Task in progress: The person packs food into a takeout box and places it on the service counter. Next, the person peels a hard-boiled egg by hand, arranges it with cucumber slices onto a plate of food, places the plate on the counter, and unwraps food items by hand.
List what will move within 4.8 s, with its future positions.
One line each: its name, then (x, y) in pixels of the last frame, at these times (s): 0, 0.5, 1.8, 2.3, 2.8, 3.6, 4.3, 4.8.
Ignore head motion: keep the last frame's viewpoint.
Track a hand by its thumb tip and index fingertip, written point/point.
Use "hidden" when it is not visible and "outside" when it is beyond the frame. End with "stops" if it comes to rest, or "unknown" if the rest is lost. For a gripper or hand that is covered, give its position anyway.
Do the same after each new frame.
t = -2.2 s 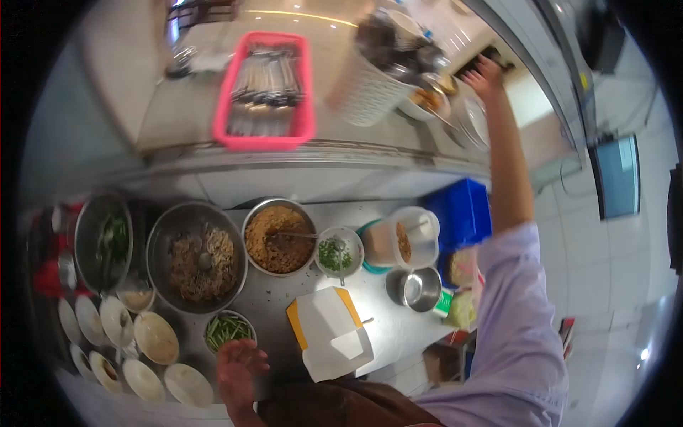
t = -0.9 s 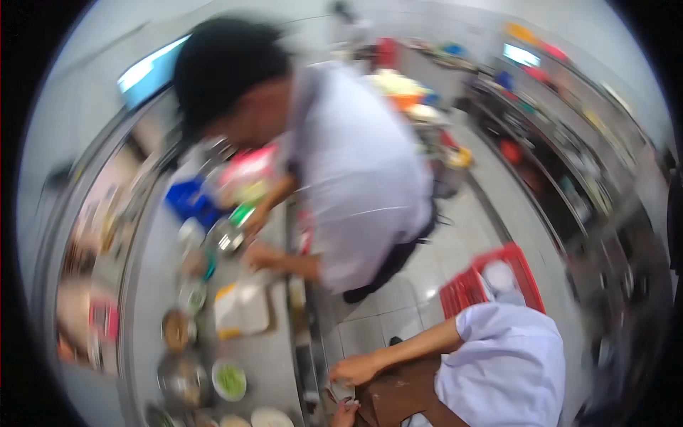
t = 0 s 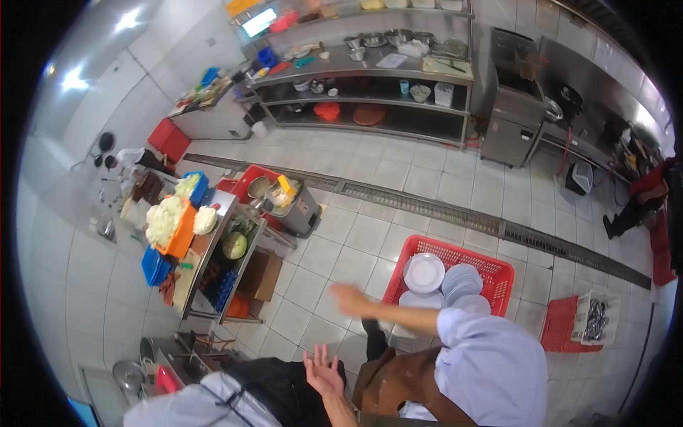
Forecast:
yellow dumpling-like food lump: hidden hidden hidden hidden hidden (412, 35) (435, 53) (435, 55)
left hand: (308, 361)/(307, 350) (277, 218)/(271, 217) outside outside unknown
right hand: (339, 305)/(331, 289) (417, 184)/(420, 176) (455, 41)/(456, 40) outside unknown

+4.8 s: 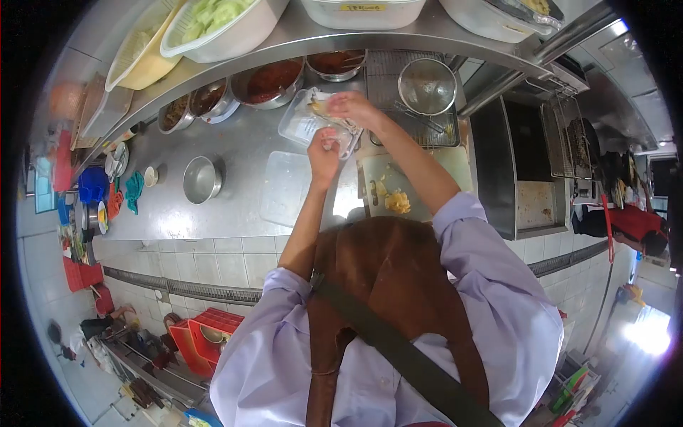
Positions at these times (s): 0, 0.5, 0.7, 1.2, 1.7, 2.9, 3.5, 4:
thin yellow food strip: (320, 109) (323, 108) (324, 108) (323, 109) (328, 108) (329, 109) (302, 111) (312, 97)
left hand: (334, 144)/(334, 131) (314, 114)/(318, 107) (312, 116)/(311, 106) (312, 109)/(310, 106) (318, 105)/(320, 96) (313, 99)/(317, 104) (279, 118)/(278, 124) (276, 94)/(279, 88)
right hand: (335, 106)/(328, 106) (334, 116)/(333, 115) (337, 114)/(337, 113) (333, 117)/(335, 115) (330, 101)/(330, 98) (345, 110)/(345, 104) (318, 107)/(323, 105) (334, 100)/(339, 101)

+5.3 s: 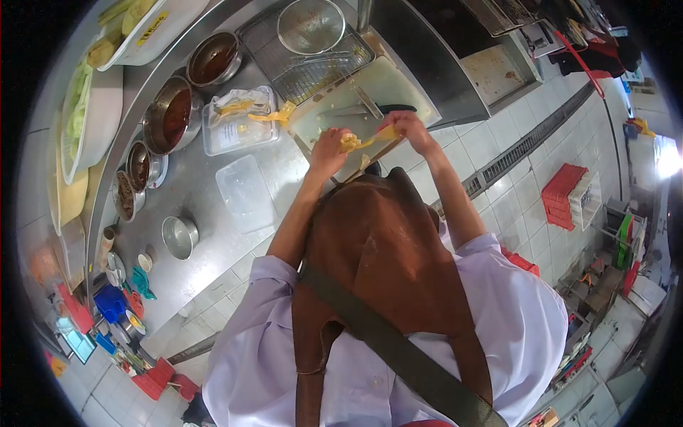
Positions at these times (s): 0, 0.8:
thin yellow food strip: (382, 135) (337, 113)
left hand: (347, 153)/(347, 133) (323, 135)/(322, 127)
right hand: (392, 126)/(390, 130) (344, 93)/(344, 95)

